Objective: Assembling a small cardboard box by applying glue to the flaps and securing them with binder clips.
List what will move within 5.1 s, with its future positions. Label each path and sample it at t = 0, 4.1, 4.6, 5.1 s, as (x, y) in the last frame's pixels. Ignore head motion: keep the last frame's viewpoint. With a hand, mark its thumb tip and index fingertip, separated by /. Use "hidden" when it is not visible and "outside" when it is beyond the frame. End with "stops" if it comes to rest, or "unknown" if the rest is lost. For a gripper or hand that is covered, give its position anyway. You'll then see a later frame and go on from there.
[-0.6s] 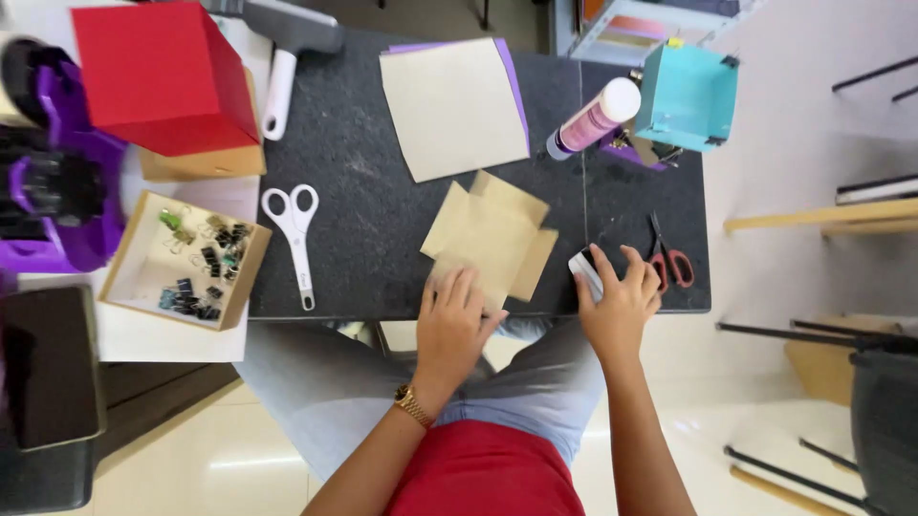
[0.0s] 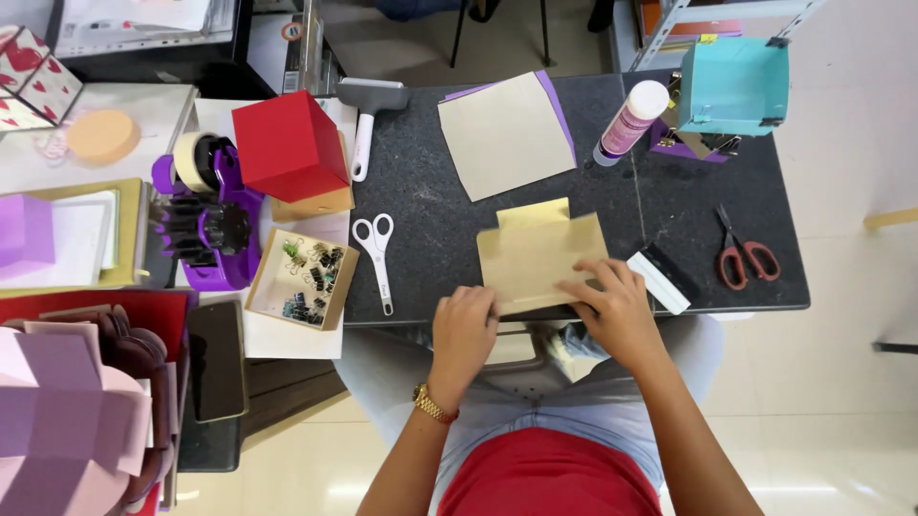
tan cardboard box blank: (542, 261) (522, 271) stops
purple tacky glue bottle: (630, 123) (630, 123) (653, 148) (653, 168)
right hand: (572, 299)/(564, 289) (635, 168)/(684, 122) (623, 155)/(658, 143) (634, 168)/(666, 151)

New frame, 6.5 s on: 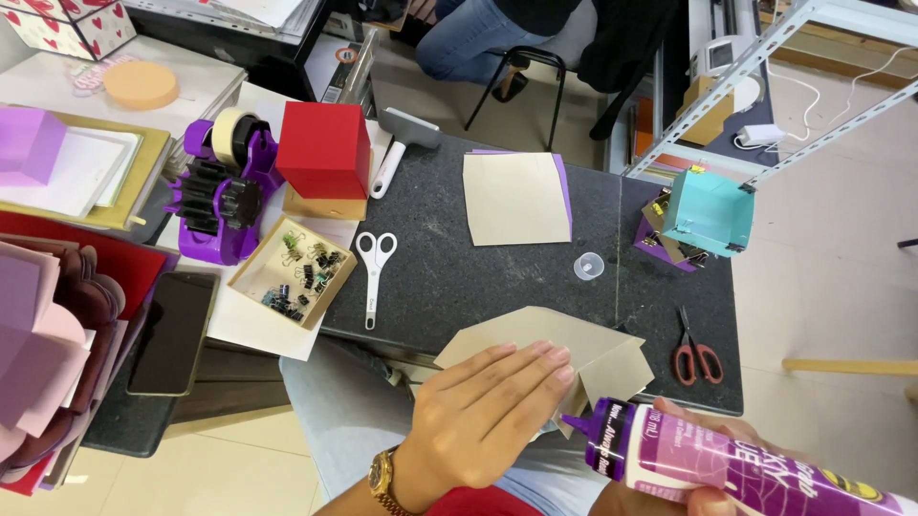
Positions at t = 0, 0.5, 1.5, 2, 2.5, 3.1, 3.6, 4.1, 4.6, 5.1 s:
tan cardboard box blank: (552, 351) (542, 348) (559, 361) (551, 361) (547, 333) (553, 370) (552, 367) (555, 361) (486, 354) (499, 345)
purple tacky glue bottle: (746, 466) (744, 461) (717, 465) (702, 466) (724, 450) (736, 447) (744, 469) (739, 452) (704, 263) (615, 243)
left hand: (552, 393)/(568, 375) (553, 392)/(564, 379) (520, 371)/(539, 353) (529, 360)/(542, 349) (538, 362)/(547, 352) (519, 363)/(539, 346) (525, 360)/(541, 344) (528, 364)/(548, 349) (432, 354)/(452, 334) (450, 347)/(472, 327)
right hand: (743, 408)/(686, 372) (723, 389)/(663, 404) unknown

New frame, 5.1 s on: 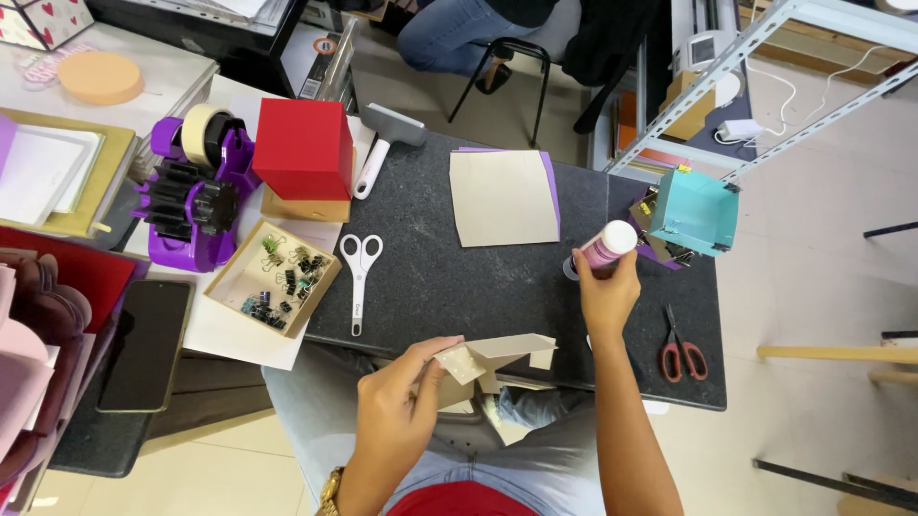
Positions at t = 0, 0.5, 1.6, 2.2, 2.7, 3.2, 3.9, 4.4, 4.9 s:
tan cardboard box blank: (488, 361) (497, 352) (503, 377) (508, 378) (507, 394) (501, 443) (522, 404) stops
left hand: (437, 363)/(459, 342) (432, 354)/(456, 332) (494, 398)/(493, 345) (517, 403)/(500, 349) (524, 426)/(508, 345) (511, 417)/(515, 393) (543, 469)/(514, 394) (534, 452)/(509, 391) (535, 450)/(507, 387)
right hand: (579, 254)/(612, 250) (623, 276)/(674, 266) (554, 381)/(532, 373) (516, 393)/(525, 380) (534, 392)/(529, 375) (526, 392)/(523, 390) (546, 407)/(535, 407) (535, 424)/(535, 412) (541, 428)/(531, 418)

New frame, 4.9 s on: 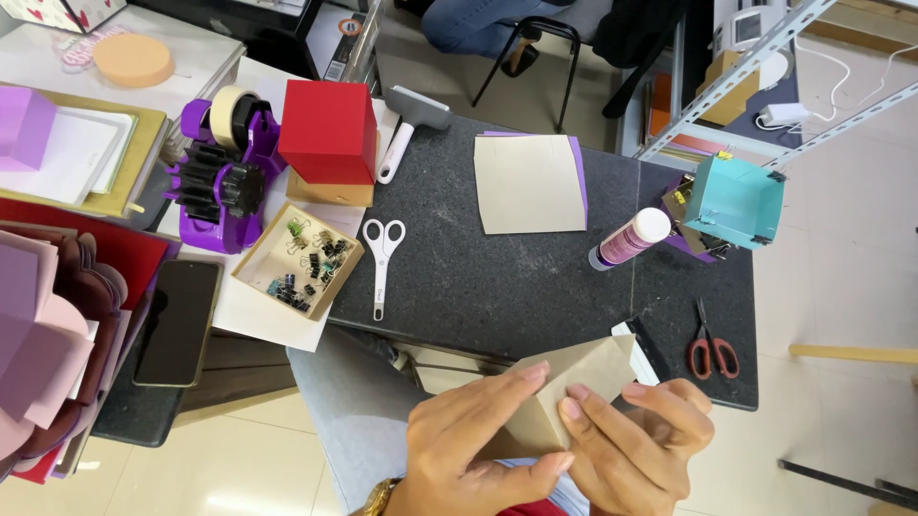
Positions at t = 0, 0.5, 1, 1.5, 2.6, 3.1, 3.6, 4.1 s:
tan cardboard box blank: (559, 390) (567, 384) (566, 372) (582, 385) (507, 356) (305, 333) (163, 365) (261, 318)
left hand: (570, 444)/(542, 377) (568, 435)/(553, 391) (543, 417)/(545, 409) (531, 465)/(530, 450) (520, 470)/(511, 441) (273, 450)/(260, 429) (67, 447)/(66, 434) (178, 348)/(175, 339)
right hand: (574, 420)/(563, 409) (570, 410)/(565, 402) (569, 392)/(562, 376) (590, 435)/(566, 411) (533, 416)/(511, 385) (463, 350)/(461, 350) (305, 259)/(311, 262) (381, 258)/(380, 267)

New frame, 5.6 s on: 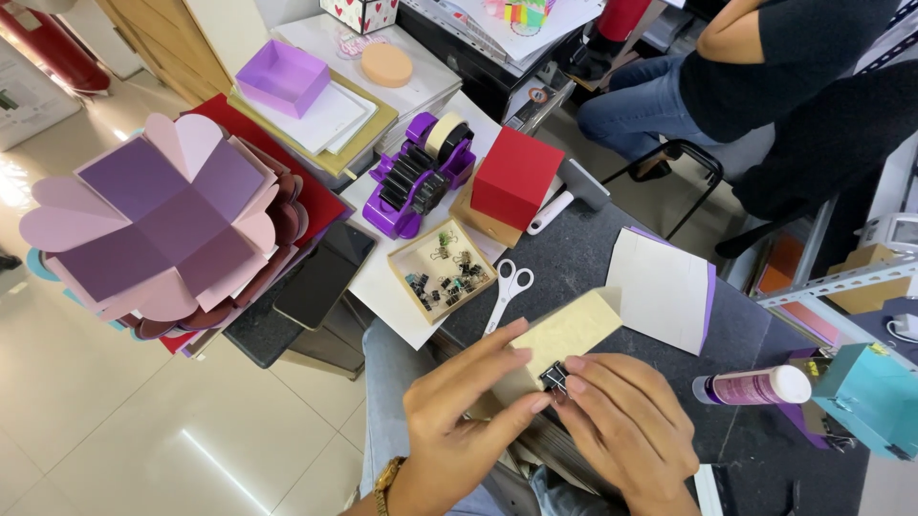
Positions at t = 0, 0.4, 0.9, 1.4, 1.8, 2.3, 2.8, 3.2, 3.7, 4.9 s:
tan cardboard box blank: (559, 341) (568, 345) (546, 370) (564, 379) (567, 379) (583, 362) (591, 367) (588, 353) (631, 423) (570, 485)
black binder clip: (554, 378) (563, 382) (578, 388) (596, 404) (596, 396) (591, 388) (597, 398) (581, 387) (553, 430) hidden
left hand: (544, 392)/(522, 349) (553, 394)/(545, 369) (574, 404)/(528, 328) (589, 408)/(533, 315) (590, 401)/(560, 349) (581, 397)/(576, 386) (583, 401)/(582, 393) (559, 393)/(550, 352) (523, 398)/(556, 357) (542, 486)/(532, 477)
right hand: (555, 394)/(572, 381) (557, 391)/(579, 382) (570, 396)/(589, 371) (587, 397)/(637, 411) (580, 397)/(645, 408) (587, 403)/(605, 387) (589, 409)/(607, 400) (586, 402)/(664, 371) (694, 412)/(706, 387) (717, 366)/(748, 367)

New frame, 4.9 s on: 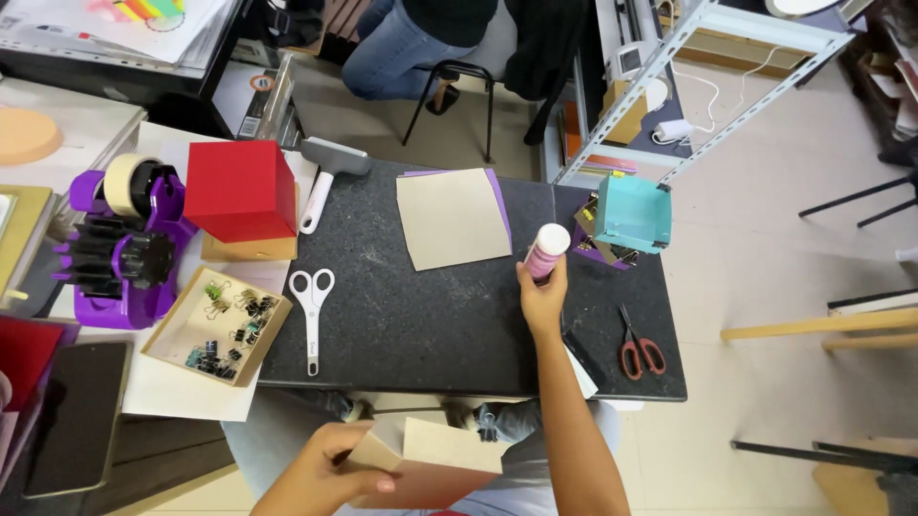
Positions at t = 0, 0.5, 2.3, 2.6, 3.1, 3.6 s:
tan cardboard box blank: (427, 462) (444, 430) (463, 425) (463, 423) (461, 421) (472, 416)
purple tacky glue bottle: (545, 254) (564, 258) (636, 461) (643, 457) (639, 458) (634, 470)
black binder clip: hidden (486, 390) (525, 375) (528, 376) (527, 375) (519, 363)
left hand: (400, 483)/(390, 480) (427, 427)/(434, 406) (451, 465)/(462, 475) (451, 470)/(467, 471) (441, 465)/(452, 476) (438, 463)/(446, 477)
right hand: (521, 263)/(543, 250) (541, 257)/(568, 249) (621, 463)/(640, 463) (597, 400)/(601, 399) (607, 436)/(623, 453) (648, 481)/(625, 426)

